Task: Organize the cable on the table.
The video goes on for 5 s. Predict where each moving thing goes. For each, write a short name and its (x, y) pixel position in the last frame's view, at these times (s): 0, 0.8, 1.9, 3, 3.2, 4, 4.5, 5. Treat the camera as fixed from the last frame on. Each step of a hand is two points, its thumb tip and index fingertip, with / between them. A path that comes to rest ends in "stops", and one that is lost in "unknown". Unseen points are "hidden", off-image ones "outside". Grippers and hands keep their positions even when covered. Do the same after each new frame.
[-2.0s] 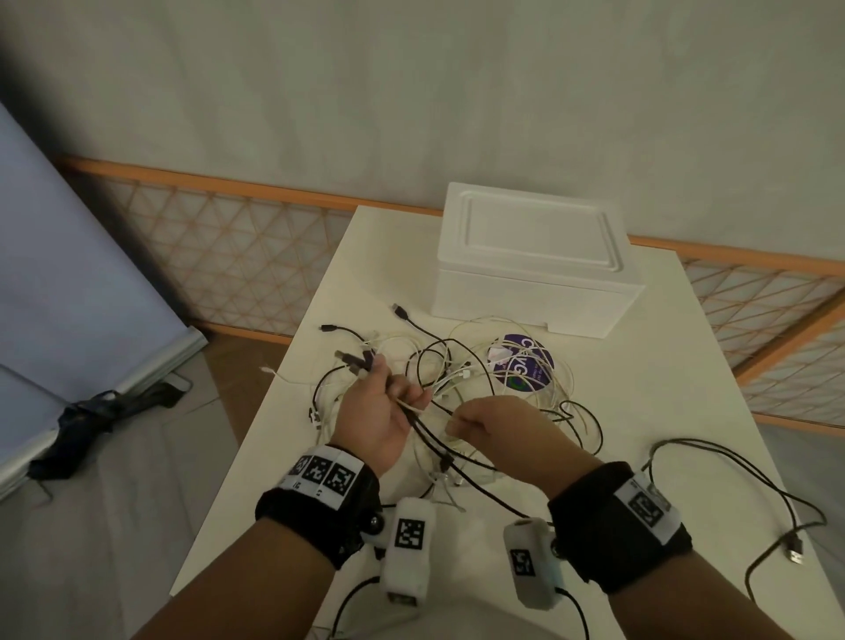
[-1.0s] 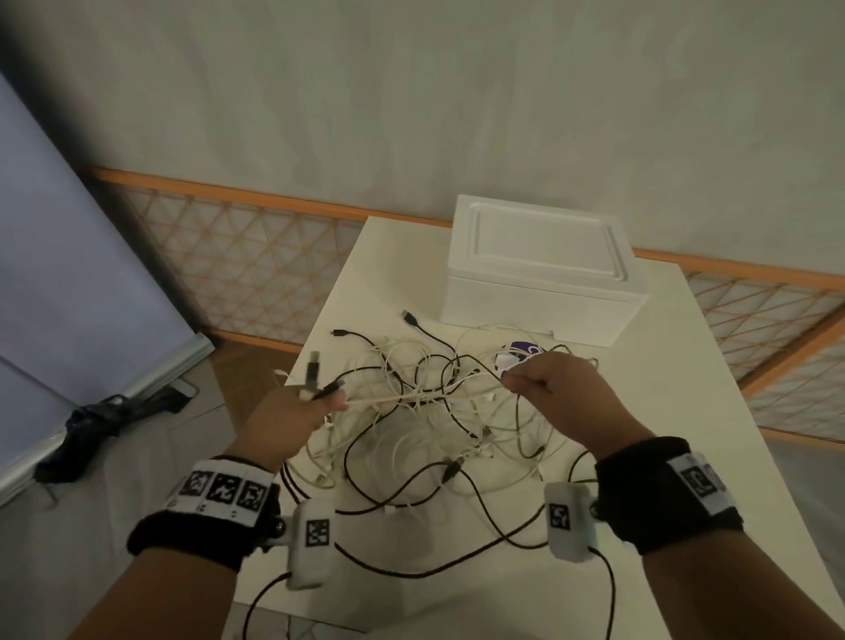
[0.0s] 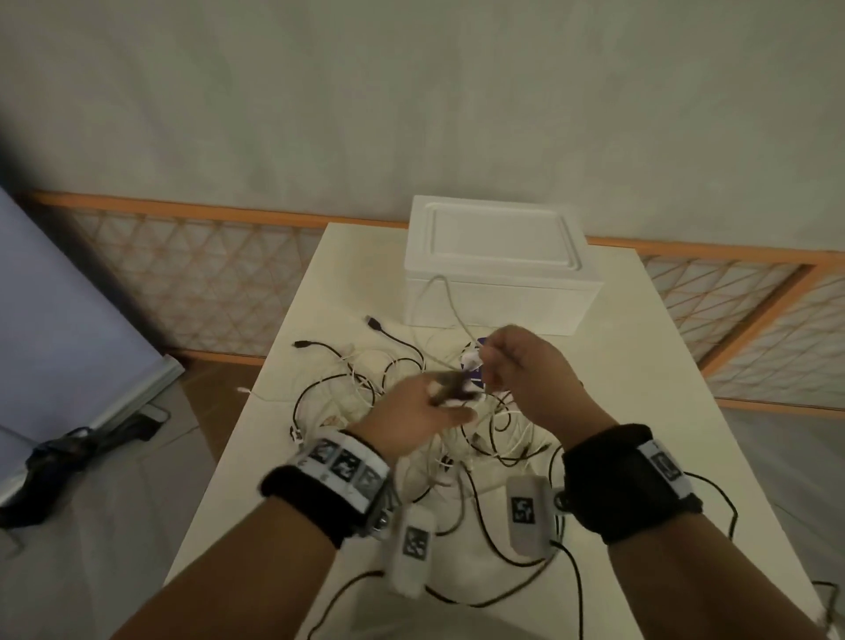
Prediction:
bunch of black and white cables: (456, 462) (442, 449) (429, 473) (396, 493) (426, 543) (374, 556) (395, 496) (413, 446)
left hand: (475, 410)/(479, 394) (449, 351)/(452, 374) (335, 385)/(342, 389) (229, 442)/(251, 467) (216, 513)/(214, 538) (324, 433)/(339, 456) (395, 387)/(410, 391) (404, 356)/(407, 353)
right hand: (484, 352)/(486, 365) (445, 434)/(455, 359) (541, 456)/(552, 436) (475, 479)/(512, 500) (543, 499)/(573, 521) (407, 373)/(416, 382) (462, 325)/(494, 370) (448, 351)/(449, 303)

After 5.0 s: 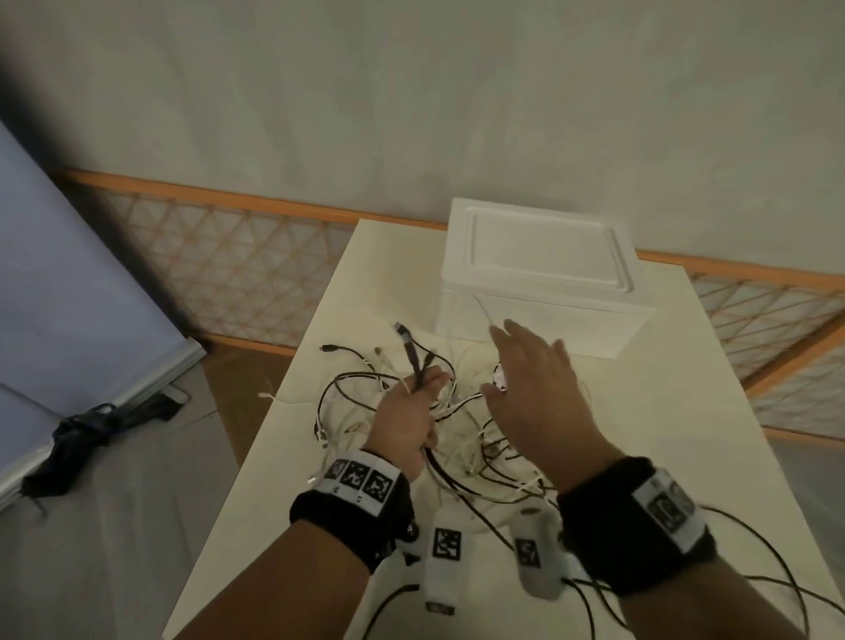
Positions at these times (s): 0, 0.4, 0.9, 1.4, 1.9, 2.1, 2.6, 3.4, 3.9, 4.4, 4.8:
bunch of black and white cables: (446, 478) (439, 482) (433, 454) (427, 458) (423, 453) (433, 463) (422, 477) (443, 533) (417, 584) (515, 571) (536, 593)
left hand: (441, 378)/(444, 375) (423, 382)/(429, 389) (385, 366)/(390, 356) (393, 363)/(412, 362) (332, 337)/(350, 326) (373, 349)/(388, 353) (388, 364)/(388, 402) (472, 425)/(463, 467) (340, 485)/(330, 493) (509, 481)/(491, 503) (458, 447)/(461, 481)
right hand: (491, 381)/(495, 328) (473, 385)/(484, 359) (484, 444)/(482, 443) (437, 433)/(437, 435) (522, 507)/(513, 511) (500, 450)/(478, 414) (427, 459)/(414, 429) (452, 467)/(466, 462) (608, 436)/(606, 436) (583, 464)/(600, 485) (630, 491)/(613, 426)

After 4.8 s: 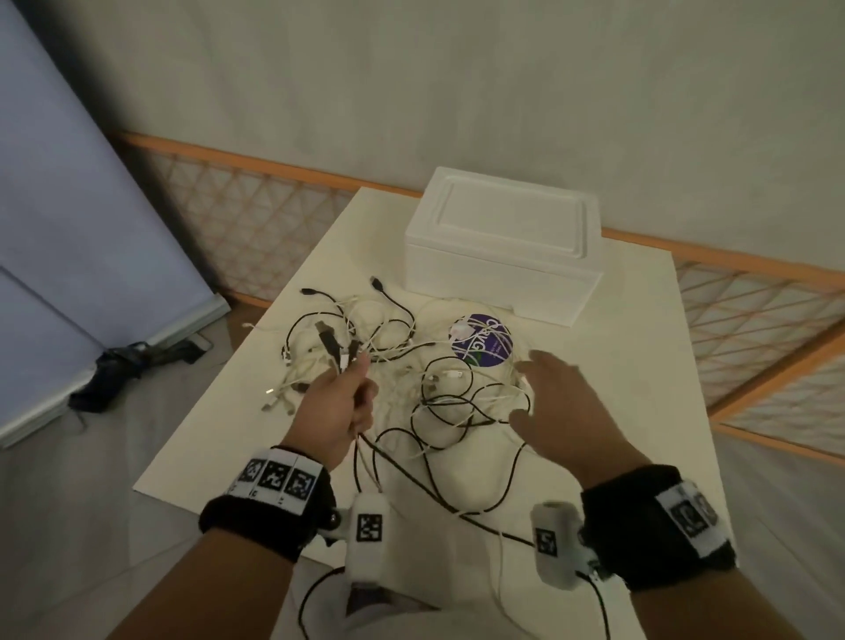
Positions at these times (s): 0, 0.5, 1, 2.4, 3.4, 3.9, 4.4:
bunch of black and white cables: (409, 475) (387, 461) (365, 496) (360, 389) (334, 396) (373, 349) (402, 331)
left hand: (366, 355)/(361, 379) (222, 391)/(239, 423) (237, 395)/(231, 415) (366, 319)/(370, 326) (353, 320)/(346, 321) (397, 258)/(400, 268) (420, 239)/(415, 246)
right hand: (513, 410)/(515, 359) (494, 466)/(499, 468) (553, 504)/(563, 434) (370, 315)/(386, 320) (378, 287)/(378, 295) (411, 321)/(412, 315) (433, 315)/(420, 310)

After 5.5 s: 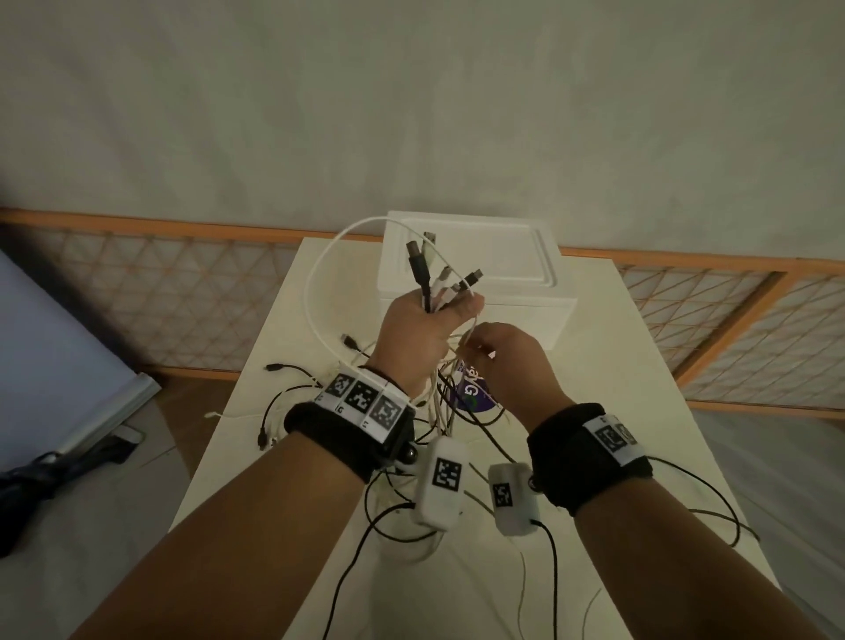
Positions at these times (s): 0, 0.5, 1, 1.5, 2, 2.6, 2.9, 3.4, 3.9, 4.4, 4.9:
bunch of black and white cables: (449, 389) (466, 435) (480, 478) (492, 505) (454, 591) (305, 582) (284, 569) (307, 530) (319, 486) (316, 405) (354, 454)
left hand: (473, 296)/(471, 300) (474, 363)/(461, 376) (441, 372)/(428, 384) (422, 377)/(441, 436) (186, 611)/outside (205, 531)/(226, 546) (218, 500)/(221, 527) (269, 458)/(272, 457) (269, 397)/(276, 398) (270, 290)/(274, 297) (338, 355)/(348, 345)
right hand: (461, 347)/(462, 349) (523, 252)/(513, 261) (679, 262)/(658, 258) (510, 485)/(502, 384) (597, 552)/(616, 523) (279, 487)/(267, 486) (311, 464)/(304, 463) (309, 423)/(300, 427) (350, 422)/(351, 418) (366, 411)/(371, 414) (373, 353)/(360, 349)

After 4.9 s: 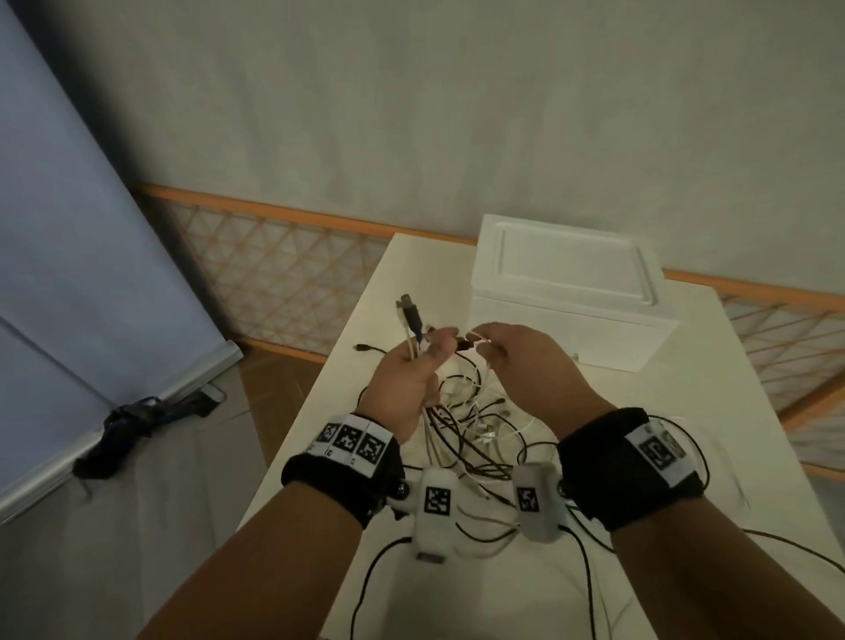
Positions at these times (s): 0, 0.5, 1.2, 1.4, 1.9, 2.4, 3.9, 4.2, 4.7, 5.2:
bunch of black and white cables: (452, 433) (459, 461) (462, 465) (465, 466) (468, 481) (450, 492) (491, 493) (489, 479) (507, 479) (510, 484)
left hand: (451, 337)/(455, 331) (437, 384)/(424, 376) (433, 377)/(453, 372) (416, 374)/(431, 370) (432, 375)/(439, 374) (439, 383)/(452, 401) (467, 430)/(486, 419) (482, 440)/(503, 430) (499, 459)/(514, 442) (487, 445)/(512, 440)
right hand: (480, 341)/(466, 337) (505, 376)/(499, 388) (490, 429)/(484, 439) (523, 462)/(525, 468) (528, 470)/(529, 405) (415, 455)/(415, 400) (471, 470)/(478, 471) (492, 488)/(485, 477) (503, 457)/(498, 457) (492, 453)/(473, 407)

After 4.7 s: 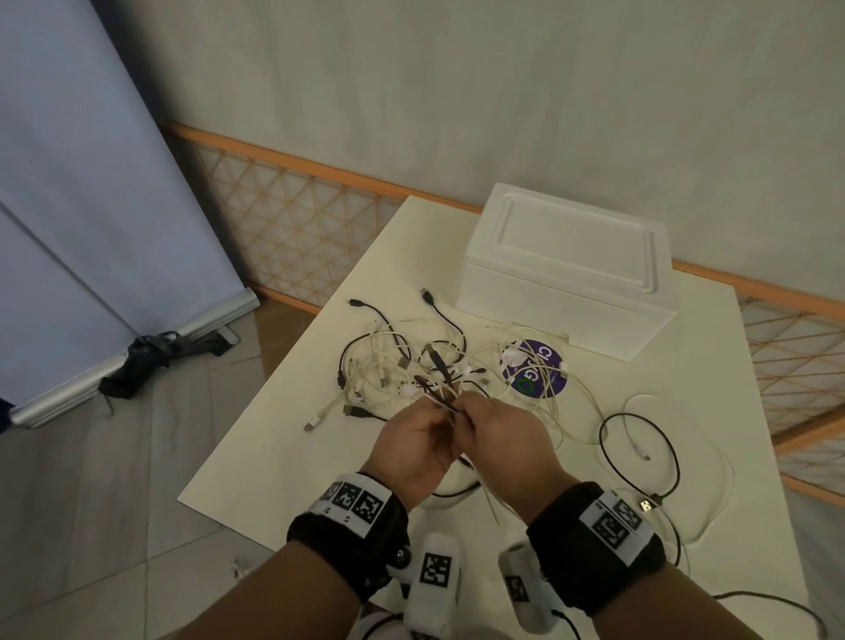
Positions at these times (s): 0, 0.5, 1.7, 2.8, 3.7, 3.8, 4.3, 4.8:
bunch of black and white cables: (456, 435) (459, 441) (467, 463) (471, 468) (470, 448) (488, 444) (434, 450) (515, 470)
left hand: (452, 416)/(467, 402) (444, 402)/(468, 401) (478, 430)/(492, 427) (487, 434)/(479, 459) (379, 398)/(351, 405) (434, 406)/(412, 405) (277, 401)/(261, 427) (531, 480)/(538, 422)
right hand: (454, 414)/(454, 416) (446, 410)/(434, 365) (414, 390)/(426, 390) (462, 477)/(481, 470) (619, 518)/(638, 396) (513, 494)/(544, 366) (584, 470)/(611, 483) (540, 455)/(538, 461)

